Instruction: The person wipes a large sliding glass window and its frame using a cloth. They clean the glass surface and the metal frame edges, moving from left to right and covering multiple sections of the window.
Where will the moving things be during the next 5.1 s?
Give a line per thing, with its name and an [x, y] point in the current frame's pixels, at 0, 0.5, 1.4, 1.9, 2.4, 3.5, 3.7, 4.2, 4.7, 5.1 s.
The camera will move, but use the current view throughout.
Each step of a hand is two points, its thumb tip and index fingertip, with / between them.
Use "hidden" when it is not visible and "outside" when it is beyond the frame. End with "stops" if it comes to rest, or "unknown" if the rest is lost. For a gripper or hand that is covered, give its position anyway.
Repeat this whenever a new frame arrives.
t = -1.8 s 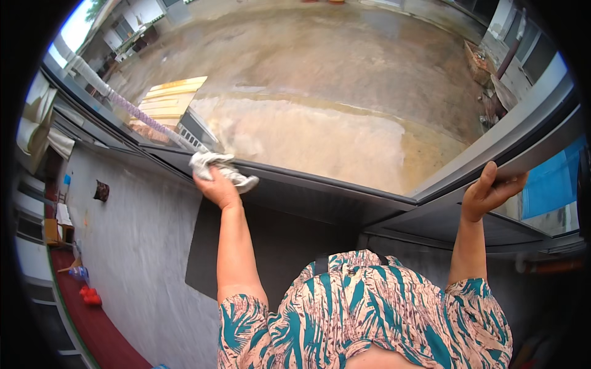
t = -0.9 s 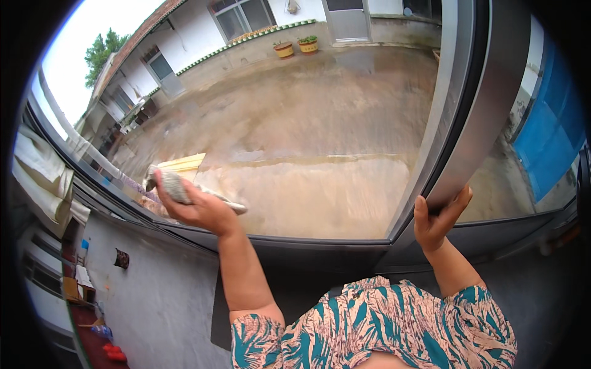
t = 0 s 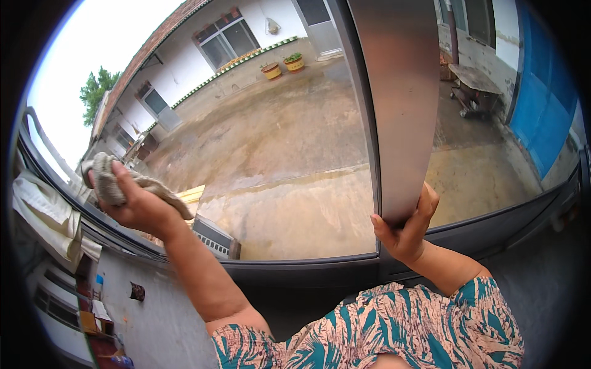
grey-white cleaning cloth: [118, 182] [323, 202] [338, 218] [167, 134] [222, 239] [203, 42] [85, 93] [123, 222] [72, 133] [222, 149]
left hand: [121, 164]/[100, 171] [336, 214]/[352, 207] [362, 228]/[367, 219] [177, 157]/[149, 137] [229, 238]/[210, 239] [202, 52]/[169, 18] [93, 91]/[68, 86] [117, 210]/[115, 215] [83, 131]/[65, 131] [256, 167]/[250, 152]
right hand: [374, 216]/[416, 180] [385, 212]/[425, 176] [395, 205]/[433, 173] [396, 203]/[432, 171] [397, 208]/[435, 176] [416, 206]/[452, 175] [425, 203]/[459, 177] [442, 201]/[467, 182] [451, 201]/[469, 188] [449, 199]/[467, 186]

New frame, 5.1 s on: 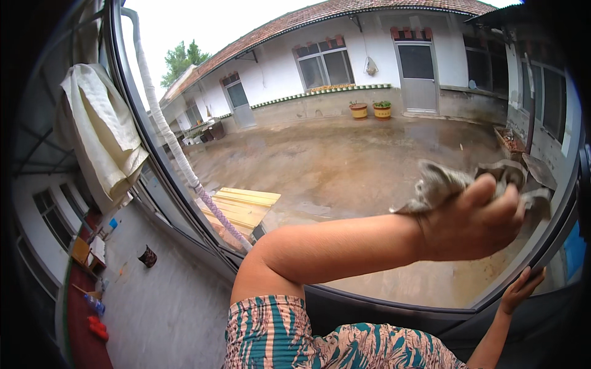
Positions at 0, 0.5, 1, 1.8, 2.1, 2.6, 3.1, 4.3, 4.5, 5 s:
grey-white cleaning cloth: [466, 186] [334, 6] [184, 176] [187, 18] outside [504, 240] outside [460, 295] [448, 308] [417, 252]
left hand: [502, 215]/[510, 204] outside [186, 167]/[177, 169] [201, 15]/[188, 17] unknown
right hand: [530, 271]/[541, 263] [533, 270]/[542, 263] [532, 270]/[542, 262] [517, 274]/[530, 265] [516, 268]/[531, 259] [514, 265]/[528, 253] [507, 266]/[527, 253] [520, 265]/[528, 253] stops

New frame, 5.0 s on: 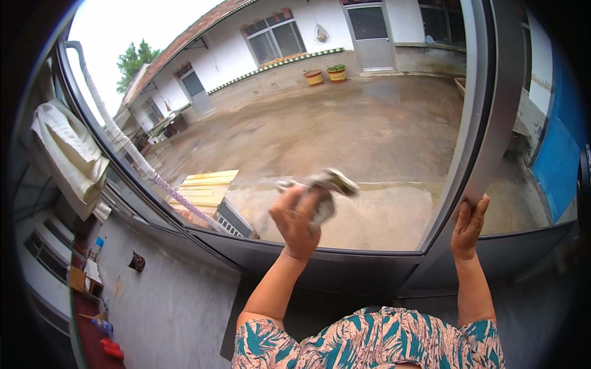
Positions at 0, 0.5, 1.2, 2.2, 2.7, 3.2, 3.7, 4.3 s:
grey-white cleaning cloth: [319, 192] [312, 236] [231, 236] [192, 235] [193, 237] [140, 191] [194, 235] [237, 242]
left hand: [315, 207]/[313, 192] [312, 241]/[307, 232] [222, 232]/[218, 237] [184, 226]/[184, 230] [183, 224]/[186, 227] [135, 185]/[134, 184] [184, 226]/[185, 228] [234, 236]/[223, 235]
right hand: [465, 203]/[471, 191] [474, 208]/[482, 196] [489, 220]/[500, 209] [522, 219]/[529, 215] [528, 229]/[534, 226] unknown

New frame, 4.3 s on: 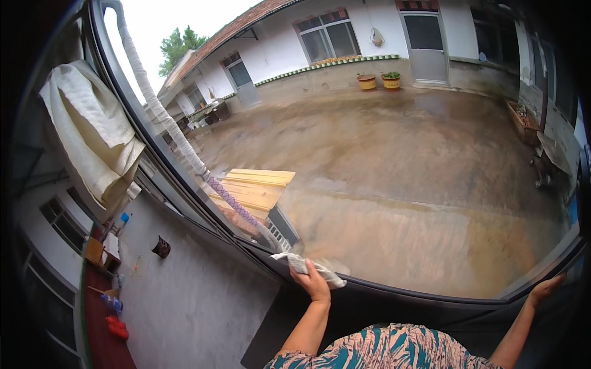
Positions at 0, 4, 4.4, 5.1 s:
grey-white cleaning cloth: [307, 268] [151, 122] [125, 34] [484, 177]
left hand: [306, 261]/[290, 257] [142, 110]/[138, 115] [136, 19]/[126, 18] [511, 228]/[552, 188]
right hand: [555, 277]/[564, 273] [551, 274]/[558, 277] [542, 274]/[552, 276] [448, 272]/[539, 253]

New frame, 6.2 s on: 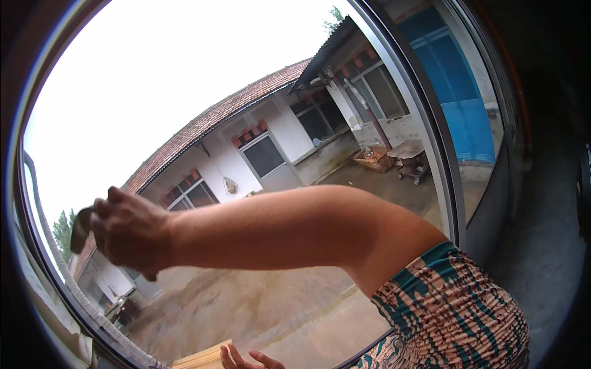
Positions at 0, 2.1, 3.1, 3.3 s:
grey-white cleaning cloth: [97, 231] [211, 236] [382, 89] [297, 91]
left hand: [251, 352]/[231, 346] [246, 355]/[227, 347] outside outside
right hand: [134, 259]/[120, 242] [246, 261]/[238, 254] [365, 101]/[374, 80] [285, 121]/[285, 82]

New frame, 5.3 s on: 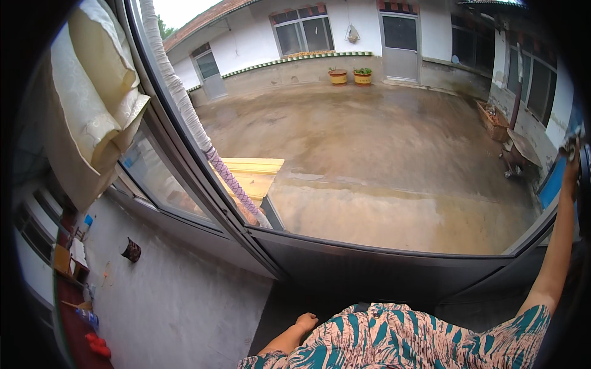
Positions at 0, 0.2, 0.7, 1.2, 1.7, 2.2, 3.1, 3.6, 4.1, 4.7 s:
grey-white cleaning cloth: [573, 145] [549, 182] [522, 116] [207, 74] [195, 114] [231, 203] [234, 213] [201, 252] [127, 148] [111, 138]
left hand: [318, 320]/[315, 317] [312, 328]/[308, 325] [287, 325]/[285, 324] [256, 336]/[253, 335] [252, 354]/[249, 352] [249, 354]/[247, 352] [236, 321]/[234, 316] [188, 248]/[197, 242] [141, 144]/[122, 141] [103, 119]/[102, 114]

